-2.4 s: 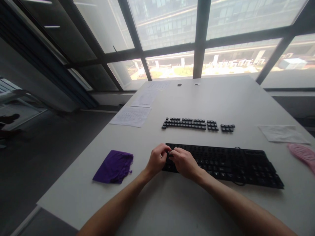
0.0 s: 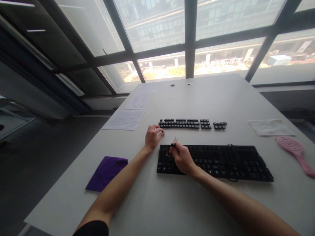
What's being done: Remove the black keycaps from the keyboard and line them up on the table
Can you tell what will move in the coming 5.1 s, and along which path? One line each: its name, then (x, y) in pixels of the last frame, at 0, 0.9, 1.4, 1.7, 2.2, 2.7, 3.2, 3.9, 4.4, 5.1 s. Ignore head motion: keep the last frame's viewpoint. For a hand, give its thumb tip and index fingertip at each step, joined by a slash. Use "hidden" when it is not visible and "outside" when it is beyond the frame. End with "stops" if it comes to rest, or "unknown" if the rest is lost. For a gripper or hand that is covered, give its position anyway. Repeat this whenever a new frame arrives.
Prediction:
wire keycap puller: (173, 145) (174, 144) (173, 147) (171, 149) (170, 154) (173, 147) (177, 144) (176, 145) (180, 141) (177, 146)
black keycap: hidden hidden hidden hidden hidden (170, 156) (170, 152) (165, 130) (162, 129) (161, 130)
left hand: (163, 133)/(164, 132) (162, 130)/(163, 128) (164, 147)/(168, 147) (167, 161)/(170, 159) (171, 162)/(171, 161) (171, 158)/(169, 155) (167, 153)/(169, 150) (165, 130)/(166, 129) (164, 129)/(164, 127) (171, 153)/(173, 156)
right hand: (172, 148)/(171, 152) (172, 146)/(173, 151) (173, 150)/(173, 154) (171, 153)/(172, 159) (171, 156)/(171, 162) (172, 150)/(172, 153) (175, 146)/(175, 151) (174, 148)/(174, 152) (178, 143)/(178, 148) (176, 149)/(178, 154)

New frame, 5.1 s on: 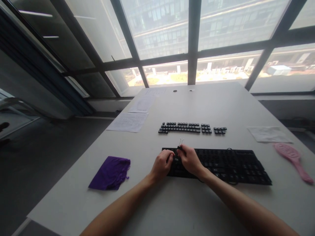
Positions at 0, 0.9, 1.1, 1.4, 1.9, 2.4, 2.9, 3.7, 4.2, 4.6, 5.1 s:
wire keycap puller: (179, 147) (175, 158) (177, 158) (178, 154) (181, 150) (179, 151) (185, 145) (184, 145) (184, 146) (189, 145) (181, 152)
black keycap: hidden hidden hidden hidden hidden hidden (172, 143) (171, 136) (169, 132) stops
left hand: (173, 154)/(175, 157) (174, 161)/(176, 162) (177, 166)/(177, 164) (178, 162)/(176, 163) (178, 160)/(178, 158) (179, 160)/(177, 157) (172, 145)/(174, 143) (171, 137)/(172, 137) (169, 133)/(170, 132) (176, 148)/(180, 147) (176, 160)/(181, 160)
right hand: (178, 150)/(179, 155) (177, 161)/(177, 166) (177, 160)/(177, 165) (179, 157)/(178, 160) (181, 152)/(181, 156) (179, 154)/(178, 157) (182, 147)/(182, 152) (181, 148)/(182, 154) (182, 148)/(182, 154) (187, 148)/(188, 152) (182, 156)/(183, 161)

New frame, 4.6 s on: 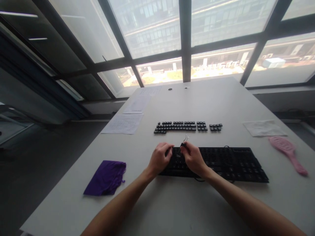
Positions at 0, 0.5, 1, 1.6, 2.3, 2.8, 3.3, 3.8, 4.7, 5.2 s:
wire keycap puller: (183, 145) (176, 153) (180, 151) (180, 148) (184, 144) (183, 144) (186, 143) (179, 153) (183, 151) (186, 146)
black keycap: hidden hidden hidden (177, 159) (169, 135) (167, 131) stops
left hand: (170, 149)/(175, 147) (171, 162)/(176, 161) (178, 162)/(178, 162) (177, 161)/(179, 156) (170, 136)/(170, 135) (168, 134)/(168, 132) (174, 147)/(177, 145) (174, 160)/(179, 159) (181, 160)/(181, 158) (180, 158)/(180, 156)
right hand: (181, 148)/(182, 152) (177, 157)/(178, 161) (179, 155)/(180, 160) (179, 151)/(179, 154) (182, 147)/(182, 152) (181, 148)/(181, 152) (184, 146)/(185, 151) (181, 158)/(181, 162) (182, 154)/(182, 158) (185, 148)/(185, 152)

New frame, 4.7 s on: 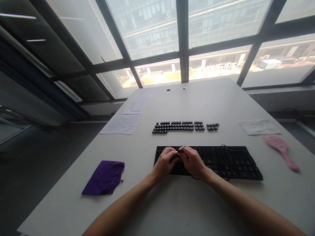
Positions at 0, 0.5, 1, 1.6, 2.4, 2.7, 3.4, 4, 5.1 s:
wire keycap puller: (181, 150) (184, 145) (183, 145) (183, 145) (184, 144) (187, 142) (179, 157) (187, 148) (187, 146)
black keycap: hidden (178, 157) (169, 135) (169, 133) stops
black keycap: hidden hidden hidden hidden hidden hidden hidden (184, 157) (169, 134)
left hand: (178, 158)/(179, 156) (178, 157)/(178, 155) (170, 135)/(170, 135) (170, 134)/(170, 134) (164, 131)/(164, 130) (172, 148)/(176, 148) (181, 163)/(181, 163) (183, 160)/(183, 155) (169, 135)/(168, 135)
right hand: (180, 152)/(179, 157) (182, 147)/(182, 151) (182, 147)/(182, 152) (181, 148)/(182, 153) (182, 147)/(182, 152) (185, 144)/(186, 149) (182, 160)/(181, 166) (186, 151)/(186, 154) (185, 149)/(185, 153)

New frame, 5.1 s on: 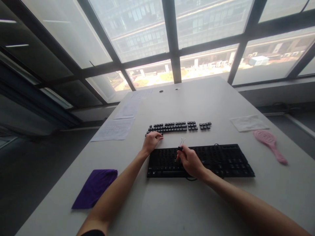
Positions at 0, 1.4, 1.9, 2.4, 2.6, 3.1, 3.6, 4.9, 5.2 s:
wire keycap puller: (180, 148) (179, 150) (179, 150) (179, 150) (179, 150) (179, 151) (184, 146) (180, 157) (185, 151)
left hand: (163, 137)/(162, 137) (162, 135)/(162, 131) (147, 136)/(141, 129) (147, 138)/(142, 132) (147, 138)/(143, 132) (147, 138)/(144, 132) (143, 136)/(141, 132) (181, 164)/(181, 165) (181, 162)/(182, 159)
right hand: (178, 152)/(179, 155) (178, 153)/(179, 158) (178, 152)/(179, 157) (178, 153)/(178, 158) (177, 153)/(178, 157) (178, 154)/(179, 158) (181, 149)/(182, 154) (182, 160)/(181, 165) (184, 154)/(183, 157)

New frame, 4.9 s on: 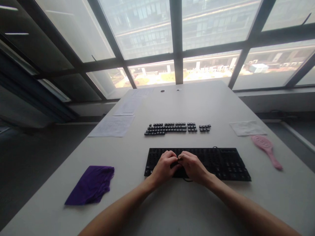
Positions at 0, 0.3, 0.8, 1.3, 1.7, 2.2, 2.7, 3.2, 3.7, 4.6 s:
wire keycap puller: (179, 157) (184, 152) (187, 149) (188, 148) (186, 149) (192, 147) (186, 153) (181, 159) (189, 151) (191, 147)
black keycap: hidden hidden (181, 161) (167, 137) (167, 133) stops
black keycap: hidden hidden hidden hidden hidden hidden hidden hidden (185, 159) (172, 140)
left hand: (179, 165)/(179, 166) (179, 163)/(181, 160) (180, 164)/(182, 162) (168, 138)/(169, 138) (167, 135)/(168, 135) (171, 138)/(173, 137) (176, 160)/(183, 159) (182, 168)/(184, 165) (185, 162)/(186, 159) (174, 140)/(173, 140)
right hand: (181, 161)/(179, 166) (183, 155)/(182, 158) (184, 151)/(184, 155) (184, 150)/(184, 155) (184, 151)/(184, 156) (189, 149)/(188, 154) (185, 155)/(186, 159) (183, 163)/(183, 168) (188, 154)/(187, 157) (189, 150)/(189, 154)

